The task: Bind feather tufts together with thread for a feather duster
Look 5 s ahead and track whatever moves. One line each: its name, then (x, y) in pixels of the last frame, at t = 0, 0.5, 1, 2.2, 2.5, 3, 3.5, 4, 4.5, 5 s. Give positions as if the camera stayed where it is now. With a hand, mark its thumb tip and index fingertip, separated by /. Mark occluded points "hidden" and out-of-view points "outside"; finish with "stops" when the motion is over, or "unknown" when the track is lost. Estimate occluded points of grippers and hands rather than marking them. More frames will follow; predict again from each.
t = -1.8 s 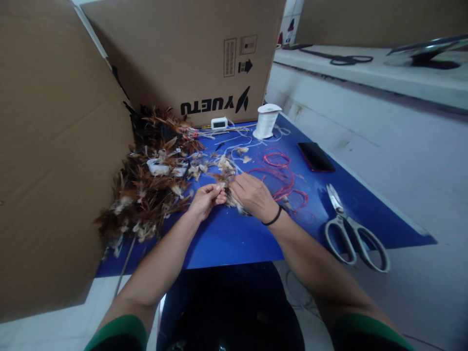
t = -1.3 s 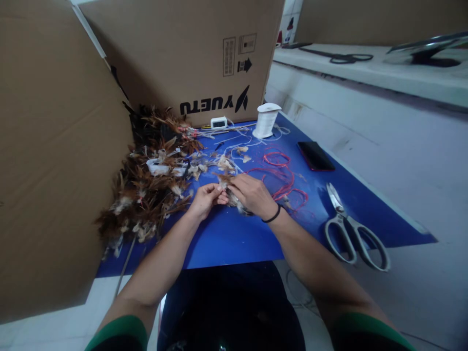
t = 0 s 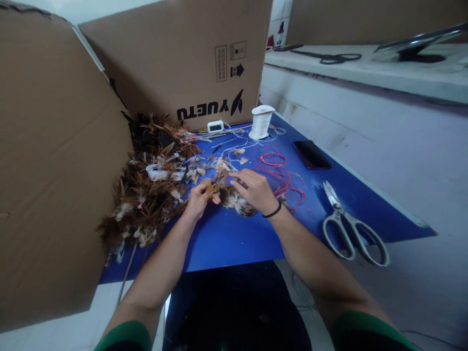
small brown and white feather tuft: (213, 187) (207, 188) (200, 182) (200, 180) (202, 178) (207, 163) (224, 166) (216, 165) (227, 167) (232, 170)
white-handled scissors: (347, 222) (347, 222) (347, 222) (344, 209) (348, 203) (336, 182) (334, 185) stops
small gray-brown feather: hidden hidden hidden (285, 202) (285, 202) (285, 202) (285, 202) (284, 196) (237, 173) hidden
left hand: (219, 189)/(218, 193) (212, 186)/(211, 190) (209, 185)/(206, 185) (212, 183)/(209, 185) (215, 181)/(212, 185) (218, 167)/(212, 173) (234, 170)/(229, 176) (225, 168)/(223, 173) (233, 175)/(229, 180) (236, 177)/(233, 182)
right hand: (233, 182)/(228, 177) (237, 178)/(233, 178) (231, 190)/(227, 191) (334, 208)/(326, 195) (331, 194)/(319, 183) (315, 180)/(309, 171) (298, 191)/(295, 195) (290, 195)/(291, 201) (245, 168)/(238, 171) (238, 176)/(235, 178)

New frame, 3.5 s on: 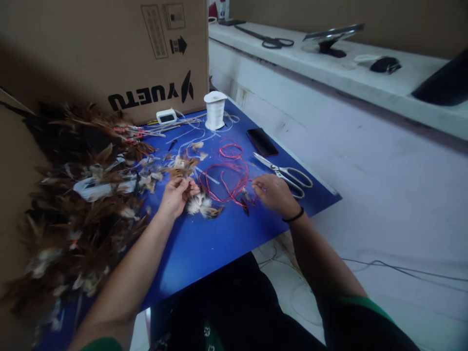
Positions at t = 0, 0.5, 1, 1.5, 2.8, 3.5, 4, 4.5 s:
small brown and white feather tuft: (179, 174) (170, 173) (183, 174) (189, 177) (196, 178) (197, 178) (195, 178) (180, 170)
small gray-brown feather: (245, 197) (244, 191) (194, 182) hidden hidden hidden hidden hidden
left hand: (192, 177)/(187, 183) (181, 176)/(180, 180) (190, 183)/(188, 188) (194, 185)/(193, 189) (196, 184)/(198, 191) (197, 184)/(197, 191) (195, 184)/(197, 189) (182, 179)/(185, 184)
right hand: (255, 185)/(253, 189) (248, 190)/(250, 195) (201, 176)/(195, 179) (197, 185)/(194, 185) (198, 186)/(203, 191) (199, 186)/(202, 192) (202, 181)/(200, 183) (209, 170)/(208, 167)

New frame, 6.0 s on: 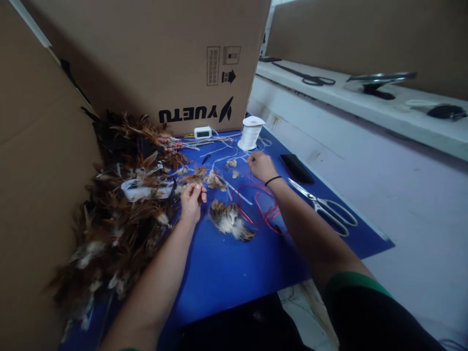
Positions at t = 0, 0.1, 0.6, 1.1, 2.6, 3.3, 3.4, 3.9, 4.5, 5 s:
small brown and white feather tuft: (197, 178) (197, 178) (198, 178) (198, 179) (200, 179) (201, 179) (201, 178) (200, 178) (202, 179) (220, 180)
small beige feather: (232, 164) (232, 164) (232, 164) hidden (246, 174) (243, 181) (243, 181) (242, 181) hidden hidden
left hand: (202, 184)/(200, 188) (202, 184)/(200, 188) (203, 184)/(201, 188) (203, 184)/(202, 189) (204, 184)/(203, 189) (205, 184)/(203, 189) (205, 184)/(203, 189) (205, 184)/(203, 189) (206, 185)/(203, 189) (227, 186)/(222, 190)
right hand: (251, 160)/(248, 161) (256, 165)/(252, 164) (245, 170)/(240, 168) unknown

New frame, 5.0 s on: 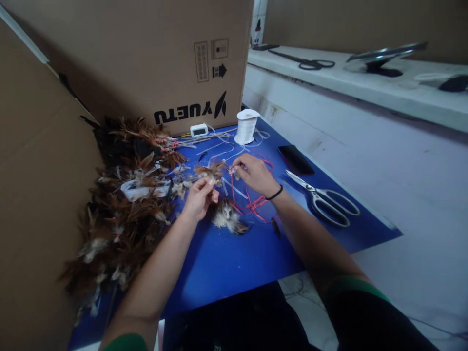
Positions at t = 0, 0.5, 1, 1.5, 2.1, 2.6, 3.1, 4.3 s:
small brown and white feather tuft: (211, 175) (226, 165) (197, 123) (139, 64) (99, 42) (154, 83) (175, 98) (210, 155)
red thread: (247, 191) (266, 188) (257, 168) (253, 160) (262, 146) (221, 163) (226, 160) (222, 169)
left hand: (217, 181)/(213, 186) (230, 175)/(227, 178) (207, 135)/(200, 141) (157, 95)/(149, 94) (122, 72)/(113, 66) (156, 94)/(153, 94) (174, 108)/(173, 110) (215, 163)/(210, 167)
right hand: (238, 167)/(234, 169) (250, 163)/(246, 164) (269, 156)/(263, 157) (275, 160)/(270, 159) (276, 162)/(273, 163) (275, 172)/(272, 170) (241, 178)/(239, 177) (232, 168)/(230, 171)

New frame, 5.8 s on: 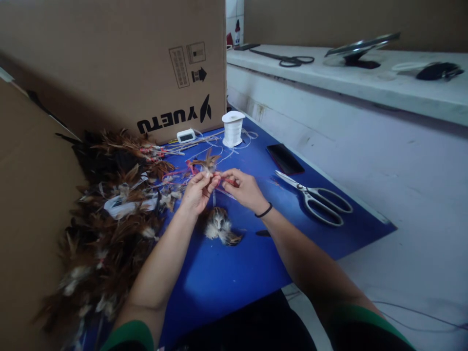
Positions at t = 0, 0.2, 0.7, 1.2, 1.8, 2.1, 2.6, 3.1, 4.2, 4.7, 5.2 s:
small brown and white feather tuft: (208, 165) (209, 164) (208, 165) (211, 165) (213, 168) (212, 167) (212, 168) (215, 169) stops
left hand: (213, 175)/(210, 175) (212, 175)/(211, 176) (211, 175)/(210, 175) (213, 176)/(211, 177) (215, 177)/(212, 179) (215, 176)/(214, 178) (215, 177)/(212, 178) (219, 176)/(215, 180) stops

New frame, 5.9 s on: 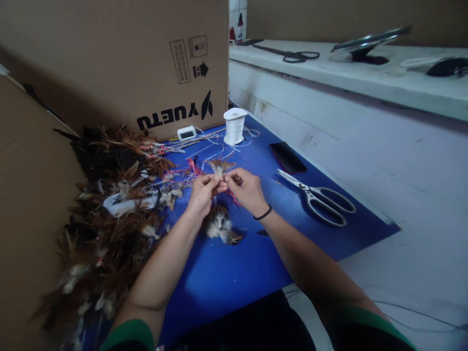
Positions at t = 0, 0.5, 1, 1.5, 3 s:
small brown and white feather tuft: (219, 170) (219, 171) (224, 174) (222, 173) (209, 166)
left hand: (223, 175)/(221, 179) (224, 177)/(222, 181) (228, 181)/(225, 185) (226, 181)/(224, 183) (214, 175)/(212, 177)
right hand: (228, 178)/(226, 180) (226, 181)/(224, 180) (228, 184)/(227, 183) (227, 182)/(229, 181) (234, 177)/(236, 177)

